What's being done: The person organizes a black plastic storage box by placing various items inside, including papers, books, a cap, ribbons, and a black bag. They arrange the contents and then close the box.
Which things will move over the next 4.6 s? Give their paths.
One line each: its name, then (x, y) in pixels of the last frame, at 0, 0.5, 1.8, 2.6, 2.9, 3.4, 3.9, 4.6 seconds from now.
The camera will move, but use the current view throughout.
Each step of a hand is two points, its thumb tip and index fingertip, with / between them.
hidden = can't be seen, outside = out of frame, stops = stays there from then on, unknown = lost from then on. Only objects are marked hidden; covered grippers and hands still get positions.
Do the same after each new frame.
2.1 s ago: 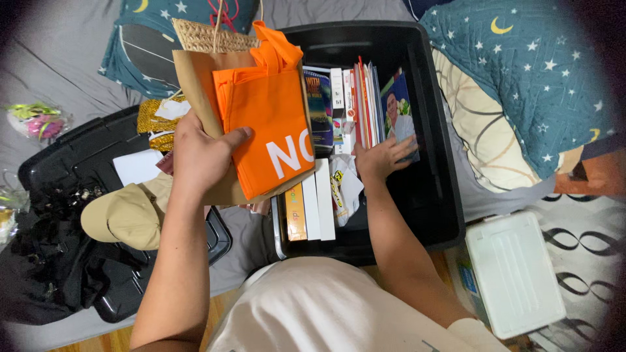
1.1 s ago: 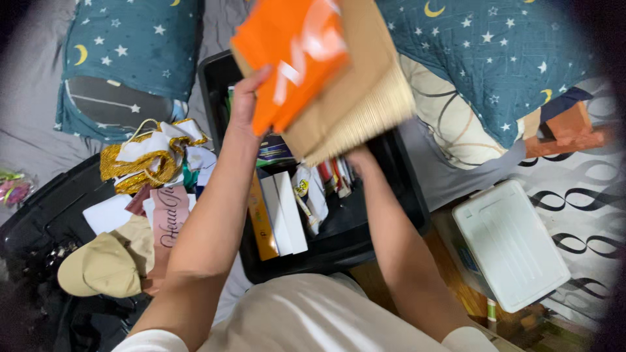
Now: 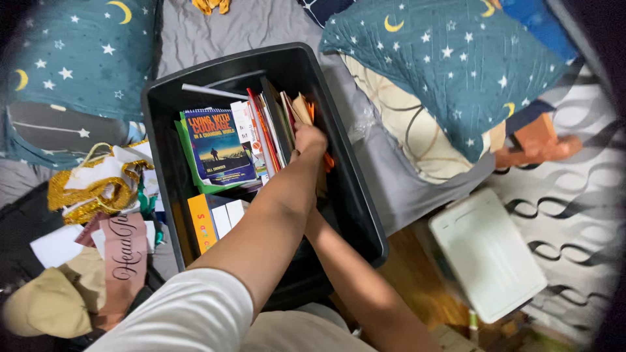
stack of red and blue folders: (271, 127) (253, 153) (265, 136) (234, 164) stops
tan cap with black scribble logo: (47, 305) (47, 305) (47, 305) (12, 269) (0, 279) (2, 268) outside (105, 220)
beige Brooklyn cap: (88, 274) (88, 274) (88, 274) (88, 274) (88, 274) (88, 274) (88, 274) (84, 237)
left hand: (311, 128)/(299, 125) (322, 107)/(321, 112) (188, 249)/(181, 227) (85, 266)/outside (86, 276)/outside (68, 254)/(12, 250) outside (42, 256)/outside
right hand: (270, 190)/(281, 162) (309, 188)/(304, 160) (290, 153)/(296, 120) (242, 193)/(256, 184) (237, 207)/(263, 185) (209, 229)/(228, 189) (158, 214)/(177, 165) (156, 222)/(151, 197)

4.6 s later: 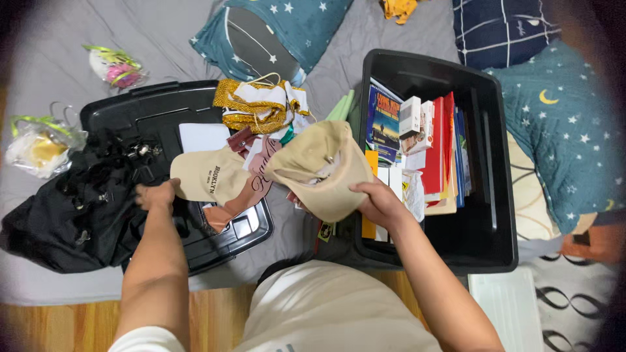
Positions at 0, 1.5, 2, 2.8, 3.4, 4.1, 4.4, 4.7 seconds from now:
tan cap with black scribble logo: (323, 168) (291, 139) (353, 132) (374, 121) (378, 131) (383, 129) stops
beige Brooklyn cap: (210, 176) (299, 162) hidden hidden hidden hidden hidden hidden
white sash with gold fringe: (259, 106) (259, 106) (259, 106) (259, 106) (248, 129) (255, 117) (240, 91) (250, 101)
left hand: (179, 177)/(136, 181) (322, 207)/(322, 173) (350, 112)/(371, 108) (285, 168)/(291, 164) (226, 123)/(196, 131) (256, 127)/(250, 111) (224, 92)/(226, 77) (216, 72)/(233, 69)
right hand: (354, 185)/(345, 165) (342, 181)/(332, 160) (381, 215)/(361, 198) (381, 166)/(362, 141) (369, 152)/(374, 132) (343, 163)/(341, 148) (333, 152)/(335, 132) (321, 141)/(351, 87)

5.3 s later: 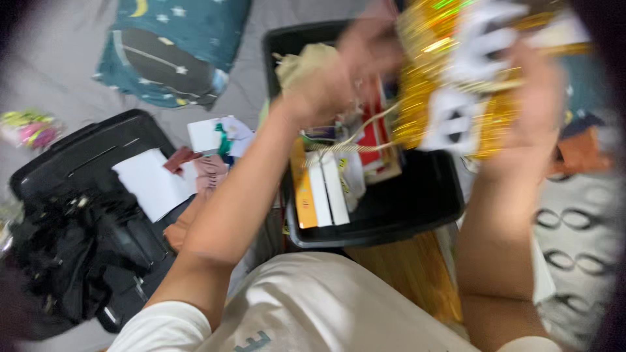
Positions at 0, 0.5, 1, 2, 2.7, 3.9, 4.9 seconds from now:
white sash with gold fringe: (465, 83) (459, 202) (372, 205) (358, 185) stops
pink satin sash with lettering: (205, 181) (205, 181) (205, 181) (205, 181) (245, 158) (189, 156) (386, 146)
left hand: (371, 118)/(398, 54) (413, 174)/(422, 183) (358, 172)/(354, 176) (268, 162)/(251, 172) (245, 143)/(227, 130) (134, 158)/(135, 136) (381, 155)/(372, 154)
right hand: (515, 43)/(507, 27) (461, 199)/(453, 188) (369, 187)/(364, 185) (350, 168)/(351, 152) (313, 159)/(309, 149) (210, 76)/(160, 102) (390, 165)/(386, 108)

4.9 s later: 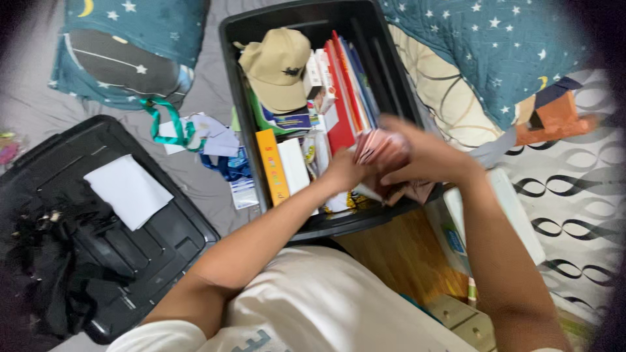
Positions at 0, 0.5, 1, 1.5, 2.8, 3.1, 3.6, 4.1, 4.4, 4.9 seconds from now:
tan cap with black scribble logo: (277, 68) (277, 68) (277, 68) (277, 68) (277, 68) (277, 68) (277, 68) (277, 68) (311, 65) (317, 45)
pink satin sash with lettering: (383, 161) (386, 186) (375, 191) hidden hidden hidden hidden (384, 175) stops
blue and white printed leaflet: (245, 191) (245, 191) (245, 191) (282, 168) (258, 98) (253, 98) (264, 111) (377, 104) (385, 129) (356, 133)
brown card in clear plastic sleeve: hidden hidden hidden hidden (284, 171) (294, 163) (249, 103) (402, 102) (400, 124) (365, 125)
left hand: (379, 169)/(369, 167) (375, 203)/(364, 193) (349, 176)/(359, 172) (274, 166)/(256, 168) (277, 174)/(276, 174) (289, 166)/(286, 167) (239, 120)/(230, 118) (314, 113)/(319, 113) (312, 97)/(321, 102) (309, 64)/(313, 66)
right hand: (389, 181)/(383, 124) (381, 184)/(373, 173) (378, 211)/(371, 186) (352, 163)/(349, 156) (281, 110)/(279, 100) (275, 109)/(272, 99) (277, 100)/(269, 100) (407, 111)/(401, 106) (412, 129)/(410, 122) (375, 128)/(366, 122)

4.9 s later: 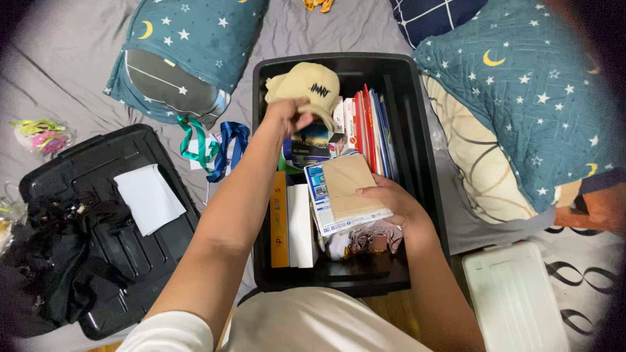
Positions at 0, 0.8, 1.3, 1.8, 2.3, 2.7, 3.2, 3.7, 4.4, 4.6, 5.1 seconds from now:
stack of red and blue folders: (374, 132) (374, 132) (374, 132) (374, 132) (374, 132) (374, 132) (374, 132) (374, 132) (426, 204) (415, 199) (426, 196)
tan cap with black scribble logo: (307, 92) (315, 127) (311, 136) (338, 119) stops
blue and white printed leaflet: (337, 196) (310, 178) hidden hidden hidden hidden hidden hidden hidden hidden hidden
folded white paper: (150, 198) (150, 198) (150, 198) (150, 198) (131, 181) (120, 165) (121, 204) (345, 251) (369, 241) (379, 208) (447, 173)
left hand: (304, 99)/(308, 101) (296, 146)/(287, 151) (292, 155)/(277, 156) (218, 147)/(213, 150) (182, 175)/(132, 167) (147, 167)/(133, 160) (125, 187)/(162, 176) (307, 217)/(319, 213) (315, 197)/(315, 172) (323, 181)/(324, 160) (439, 141)/(429, 137)
right hand: (361, 192)/(354, 179) (316, 150)/(323, 147) (339, 159)/(324, 167) (269, 162)/(298, 137) (207, 202)/(220, 175) (205, 202)/(214, 179) (217, 181)/(206, 170) (342, 210)/(324, 197) (416, 204)/(418, 197) (408, 211)/(443, 193) (388, 225)/(423, 200)

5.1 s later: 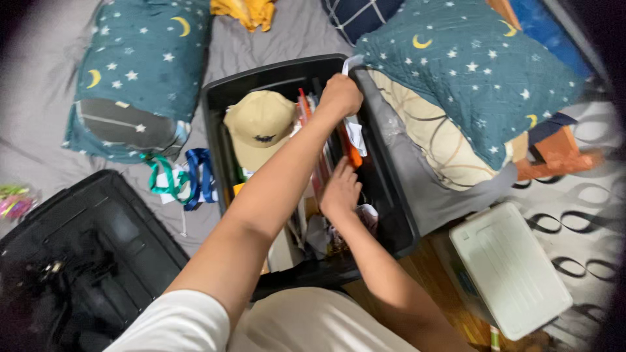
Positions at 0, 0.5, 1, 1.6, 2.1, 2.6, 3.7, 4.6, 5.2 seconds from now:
stack of red and blue folders: (315, 147) (322, 121) (324, 129) (315, 173) (330, 112) (339, 130) (324, 111) (204, 160) (204, 160)
folded white paper: (352, 122) (357, 123) (288, 87) (311, 123) (372, 155) hidden hidden hidden hidden
blue ribbon medal with white cards: (200, 177) (200, 177) (200, 177) (200, 177) (200, 177) (200, 177) (222, 159) (49, 93) (294, 74)
left hand: (354, 94)/(347, 92) (358, 117)/(355, 116) (275, 74)/(272, 66) (302, 106)/(301, 104) (374, 143)/(378, 140) (262, 78)/(263, 72) (222, 170)/(219, 151) (42, 43)/(68, 30) (302, 71)/(285, 52)
right hand: (318, 189)/(347, 157) (324, 188)/(343, 162) (340, 175)/(339, 150) (317, 177)/(335, 154) (325, 184)/(348, 159) (338, 161)/(371, 144) (328, 138)/(363, 122) (211, 174)/(217, 124) (362, 163)/(364, 165)

